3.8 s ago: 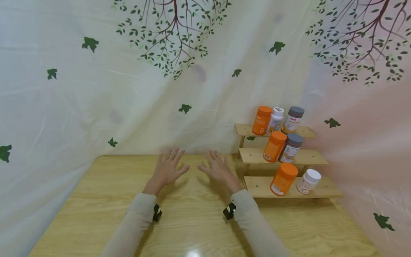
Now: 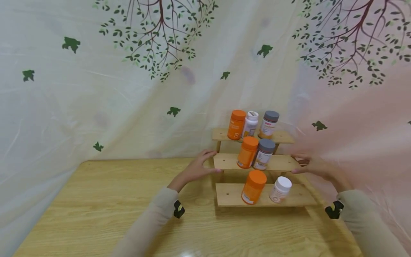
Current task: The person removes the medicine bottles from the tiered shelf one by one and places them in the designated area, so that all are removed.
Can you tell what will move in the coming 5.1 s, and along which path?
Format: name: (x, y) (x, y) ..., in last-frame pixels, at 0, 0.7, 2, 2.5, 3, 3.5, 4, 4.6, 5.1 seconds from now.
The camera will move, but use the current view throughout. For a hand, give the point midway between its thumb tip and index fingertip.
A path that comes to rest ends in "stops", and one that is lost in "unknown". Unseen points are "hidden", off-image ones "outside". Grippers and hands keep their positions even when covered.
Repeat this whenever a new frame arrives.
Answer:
three-tier wooden shelf: (257, 166) (227, 168) (198, 168) stops
orange medicine bottle: (236, 125) (206, 125) (176, 125) stops
white medicine bottle with printed cap: (250, 125) (220, 125) (191, 124) stops
gray-capped medicine bottle: (268, 125) (239, 125) (211, 124) stops
left hand: (219, 162) (187, 165) (156, 164) (156, 163) (157, 163) (161, 137) (164, 119) (172, 121) (174, 121)
right hand: (289, 163) (264, 164) (236, 163) stops

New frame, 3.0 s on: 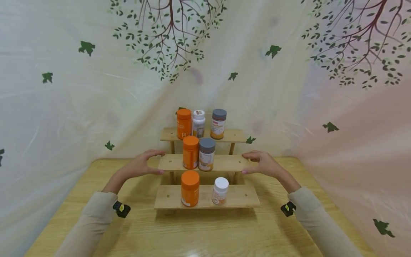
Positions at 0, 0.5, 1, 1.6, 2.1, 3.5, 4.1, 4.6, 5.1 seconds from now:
orange medicine bottle: (184, 124) (184, 124) (184, 124) (184, 124) (184, 125) (184, 124) (181, 124) (172, 123) (157, 128)
left hand: (165, 162) (169, 137) (173, 119) (180, 121) (182, 121) (182, 122) (179, 121) (170, 120) (155, 125)

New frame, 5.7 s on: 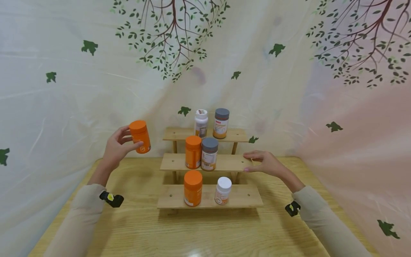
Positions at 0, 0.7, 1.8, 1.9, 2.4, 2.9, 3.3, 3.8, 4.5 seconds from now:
orange medicine bottle: (140, 136) (121, 150) (116, 162) stops
left hand: (139, 134) (120, 147) (116, 159) (116, 159) (116, 159) (115, 160) (112, 155) (117, 140) (156, 123)

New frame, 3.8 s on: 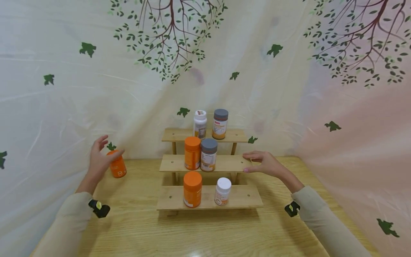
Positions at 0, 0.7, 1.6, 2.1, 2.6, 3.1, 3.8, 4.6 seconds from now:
white medicine bottle with printed cap: (200, 124) (200, 124) (200, 124) (200, 124) (200, 125) (200, 125) (199, 125) (189, 126)
left hand: (116, 142) (155, 124) (185, 120) (194, 120) (197, 122) (199, 122) (198, 123) (188, 125)

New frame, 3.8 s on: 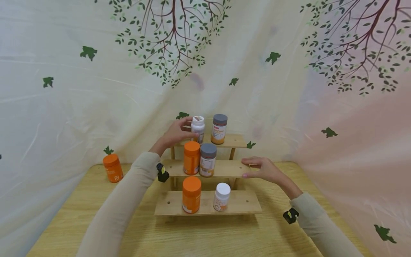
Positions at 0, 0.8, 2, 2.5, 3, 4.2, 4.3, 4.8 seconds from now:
white medicine bottle with printed cap: (198, 129) (188, 130) (154, 135) (141, 145) (137, 154) (135, 167) (134, 168) (131, 169)
left hand: (198, 128) (188, 129) (154, 133) (141, 142) (137, 153) (135, 165) (134, 165) (131, 166)

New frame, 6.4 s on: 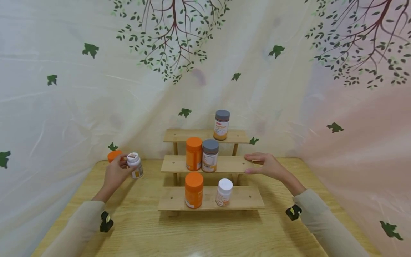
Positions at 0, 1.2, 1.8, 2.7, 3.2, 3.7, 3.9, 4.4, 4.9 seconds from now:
left hand: (133, 161) (162, 122) (194, 116) (216, 116) (220, 115) (222, 115) (223, 115) (223, 117) (216, 116)

